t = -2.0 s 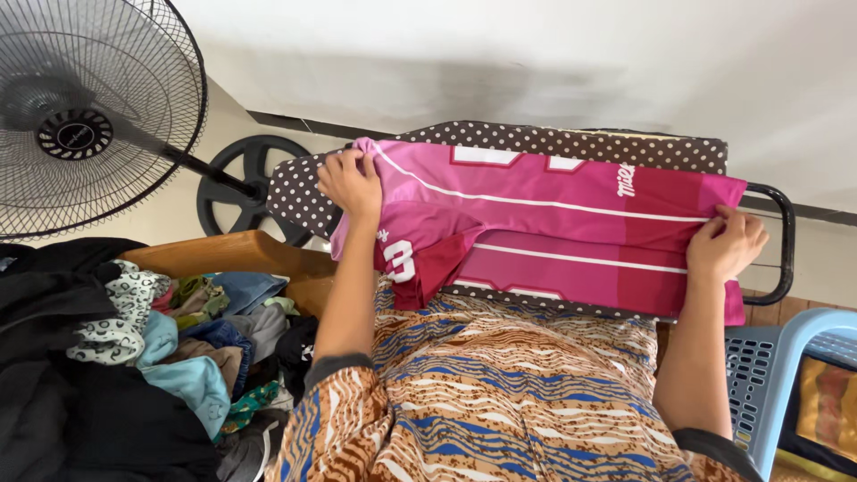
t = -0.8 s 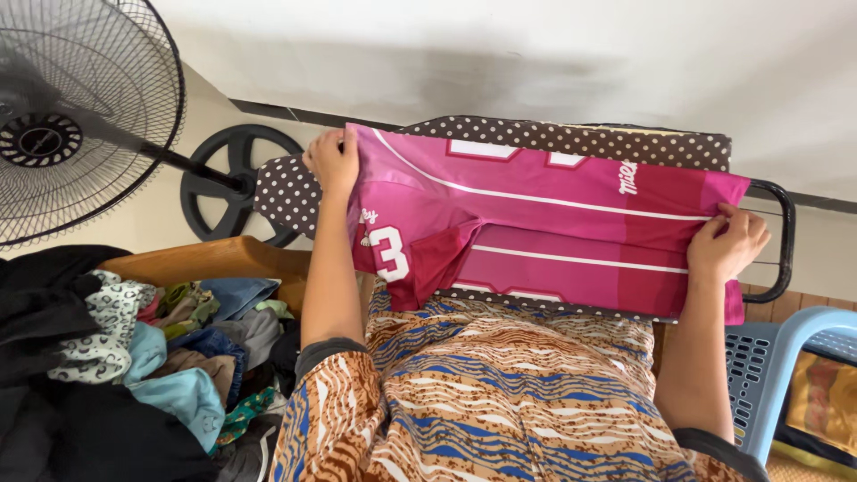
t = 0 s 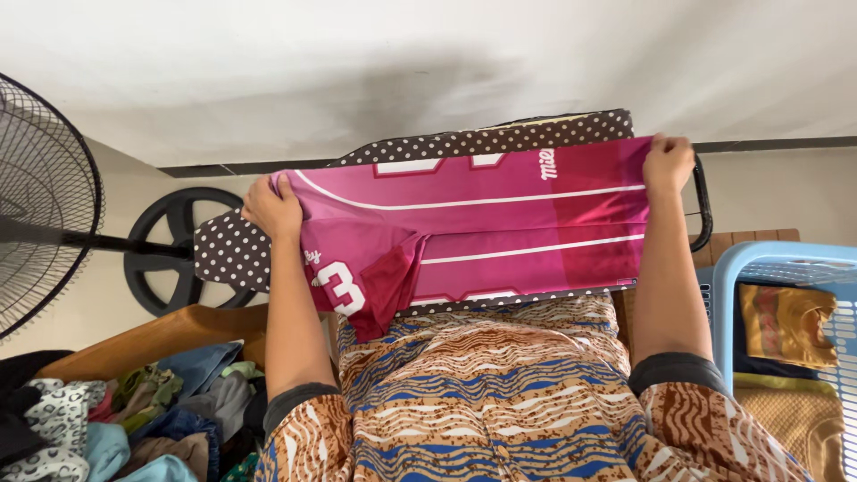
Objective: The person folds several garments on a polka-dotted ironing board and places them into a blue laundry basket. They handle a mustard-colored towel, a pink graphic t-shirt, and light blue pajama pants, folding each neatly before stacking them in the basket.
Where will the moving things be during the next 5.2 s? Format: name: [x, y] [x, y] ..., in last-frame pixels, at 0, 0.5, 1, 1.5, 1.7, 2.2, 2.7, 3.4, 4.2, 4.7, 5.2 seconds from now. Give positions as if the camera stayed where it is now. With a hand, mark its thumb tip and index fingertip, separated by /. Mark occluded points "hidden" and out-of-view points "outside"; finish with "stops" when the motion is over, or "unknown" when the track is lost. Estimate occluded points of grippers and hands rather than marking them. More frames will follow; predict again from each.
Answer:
pink jersey t-shirt: [471, 228] [482, 226] [480, 214] [483, 212] [484, 207] [476, 213] [479, 211] [484, 209] [476, 199] [490, 201] [501, 205]
left hand: [284, 179]/[273, 181] [333, 200]/[335, 189] [321, 226]/[324, 210] [277, 210]/[324, 213] [319, 203]/[322, 208] [319, 193]/[296, 163] [365, 202]/[353, 174] [319, 225]/[310, 231] [487, 201]/[485, 201] [450, 216]/[433, 181] [450, 246]/[437, 206]
right hand: [656, 135]/[660, 145] [618, 156]/[626, 145] [448, 242]/[428, 221] [387, 182]/[389, 168] [399, 189]/[405, 158] [406, 193]/[403, 154] [405, 206]/[408, 179] [503, 211]/[504, 193] [540, 191]/[504, 178] [533, 190]/[524, 192] [585, 227]/[600, 191]

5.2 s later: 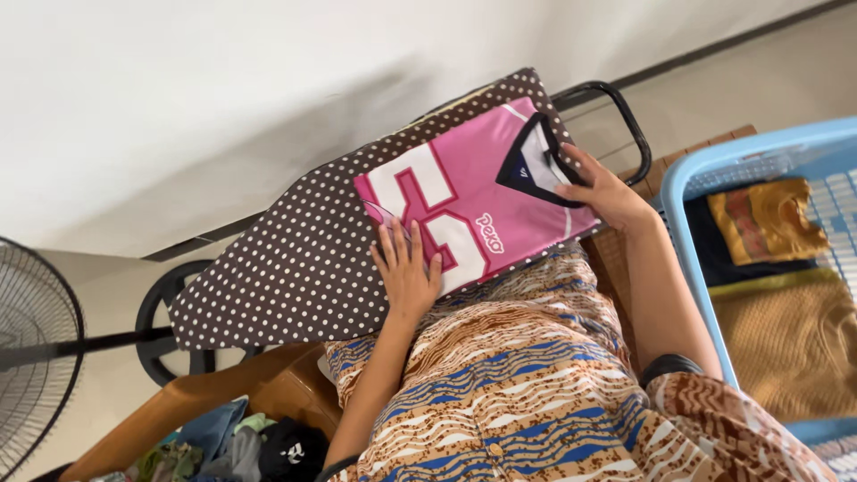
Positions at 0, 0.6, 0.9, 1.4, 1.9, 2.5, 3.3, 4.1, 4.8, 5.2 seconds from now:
pink jersey t-shirt: [471, 198] [461, 210] [447, 217] [447, 210] [461, 212] [551, 198] outside outside outside outside
left hand: [438, 255]/[411, 221] [420, 231]/[399, 203] [410, 232]/[398, 207] [388, 234]/[358, 214] [389, 234]/[374, 239] [440, 200]/[449, 187] [811, 341]/[817, 346] [736, 356]/[729, 344] [679, 273]/[699, 253] [548, 247]/[561, 224]
right hand: [559, 190]/[562, 149] [473, 192]/[469, 181] [456, 172]/[456, 142] [529, 169]/[546, 145] [504, 176]/[525, 169] [601, 179]/[614, 160] outside [681, 353]/[689, 334] [690, 245]/[685, 233] [573, 228]/[580, 205]

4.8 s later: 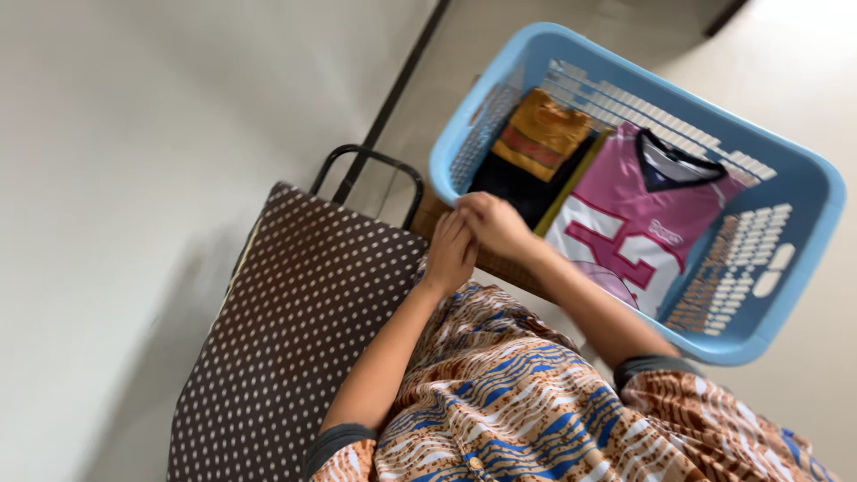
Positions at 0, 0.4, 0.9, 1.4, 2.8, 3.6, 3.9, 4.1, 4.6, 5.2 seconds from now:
light blue pajama top: hidden hidden hidden outside outside outside outside outside [227, 450] [242, 376]
left hand: [474, 241]/[474, 215] [369, 304]/[361, 281] [333, 340]/[310, 324] [304, 422]/[277, 415] outside outside outside outside [206, 470]/[221, 420] [228, 410]/[234, 380]
right hand: [464, 213]/[458, 203] [371, 277]/[361, 255] [344, 328]/[332, 318] [312, 391]/[302, 390] outside outside outside [272, 463]/[275, 464] [216, 345]/[212, 364] [289, 337]/[267, 324]

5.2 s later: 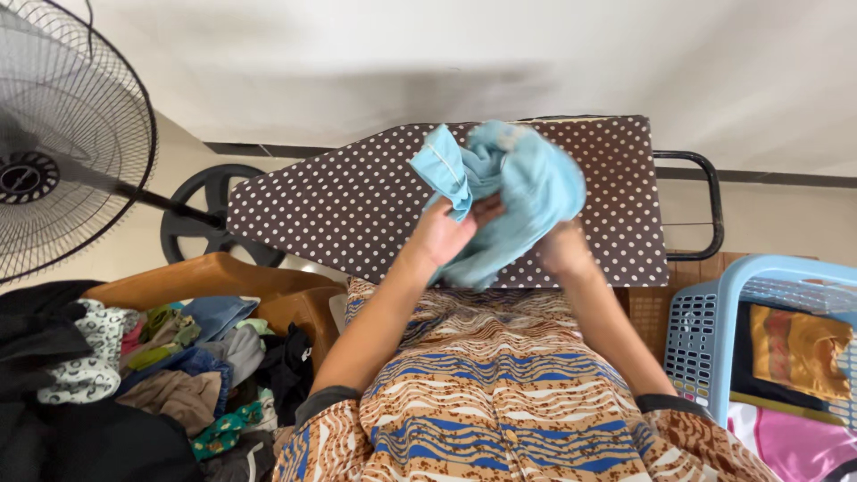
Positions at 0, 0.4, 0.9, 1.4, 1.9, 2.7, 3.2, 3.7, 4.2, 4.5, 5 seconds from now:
light blue pajama top: [516, 194] [552, 161] [504, 193] [484, 192] [488, 119] [488, 200] [493, 205] [480, 209] [489, 204] [497, 195] [490, 188]
left hand: [462, 189]/[484, 182] [416, 127]/[405, 114] [414, 228]/[411, 215] [344, 219]/[347, 236] [381, 110]/[389, 95] [329, 233]/[325, 241] [346, 194]/[325, 168] [315, 143]/[309, 145] [336, 152]/[321, 133] [398, 228]/[390, 201] [388, 287]/[397, 272]
right hand: [531, 212]/[529, 188] [559, 204]/[583, 188] [496, 268]/[487, 231] [641, 215]/[646, 191] [645, 85]/[618, 65] [656, 256]/[645, 244] [645, 148]/[652, 148] [664, 113]/[667, 127] [664, 132]/[673, 139] [666, 207]/[678, 200] [637, 265]/[642, 246]

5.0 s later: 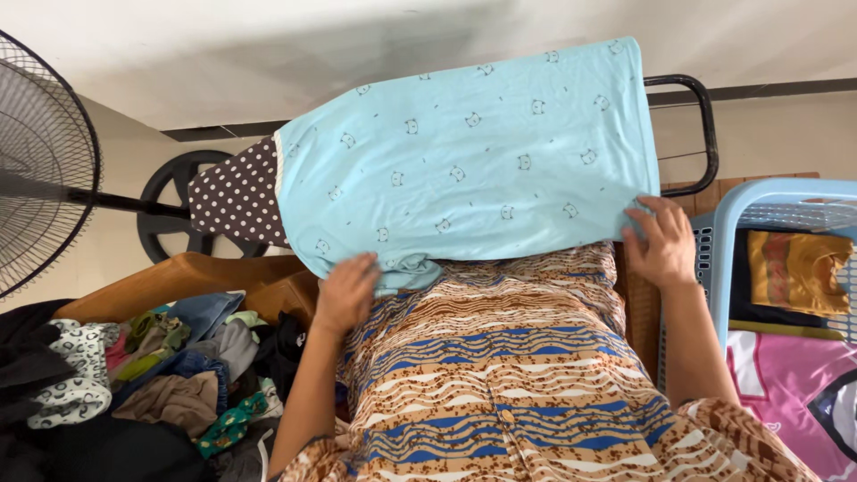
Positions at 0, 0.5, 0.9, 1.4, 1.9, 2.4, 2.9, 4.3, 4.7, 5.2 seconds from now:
light blue pajama top: [466, 167] [474, 168] [465, 188] [470, 143] [472, 142] [468, 131] [470, 133] [474, 139] [465, 145] [454, 150]
left hand: [372, 281]/[379, 265] [332, 258]/[338, 256] [354, 304]/[355, 286] [299, 162]/[271, 152] [284, 200]/[275, 201] [439, 189]/[430, 159] [457, 196]/[452, 163] [334, 196]/[304, 174] [343, 197]/[319, 175] [370, 197]/[352, 170]
right hand: [630, 231]/[634, 211] [670, 239]/[656, 226] [668, 246]/[658, 236] [657, 136]/[674, 122] [667, 145]/[680, 137] [486, 178]/[493, 167] [703, 123]/[681, 144] [635, 167]/[648, 154] [632, 160]/[651, 153] [627, 163]/[648, 158]

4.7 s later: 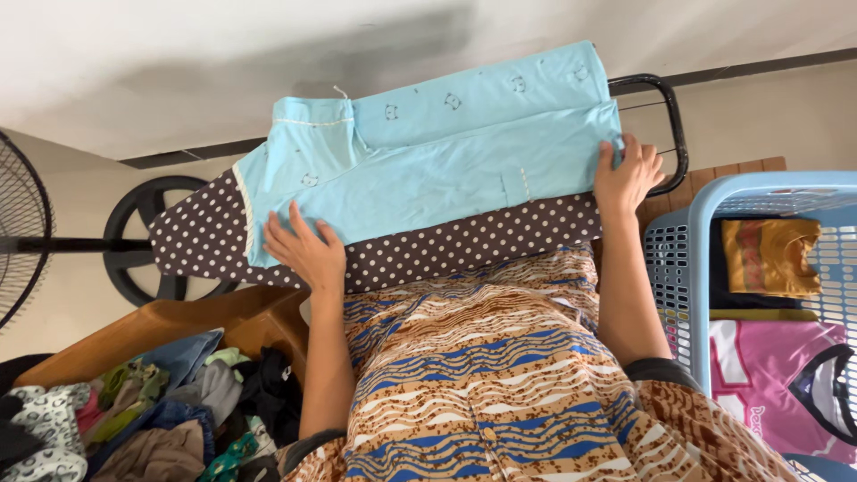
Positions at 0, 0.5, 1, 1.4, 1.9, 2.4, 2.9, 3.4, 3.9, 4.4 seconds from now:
left hand: [320, 222]/[293, 203] [346, 219]/[324, 195] [365, 220]/[348, 194] [363, 222]/[344, 197] [274, 222]/[264, 220] [269, 237]/[258, 234] [363, 209]/[359, 187] [436, 209]/[427, 174] [443, 221]/[422, 175] [408, 214]/[396, 183]
right hand: [603, 148]/[622, 139] [598, 152]/[619, 144] [608, 151]/[619, 150] [593, 146]/[618, 136] [617, 125]/[625, 120] [620, 124]/[637, 110] [618, 116]/[627, 118] [610, 106]/[630, 106] [549, 157]/[553, 123] [485, 173]/[483, 143]

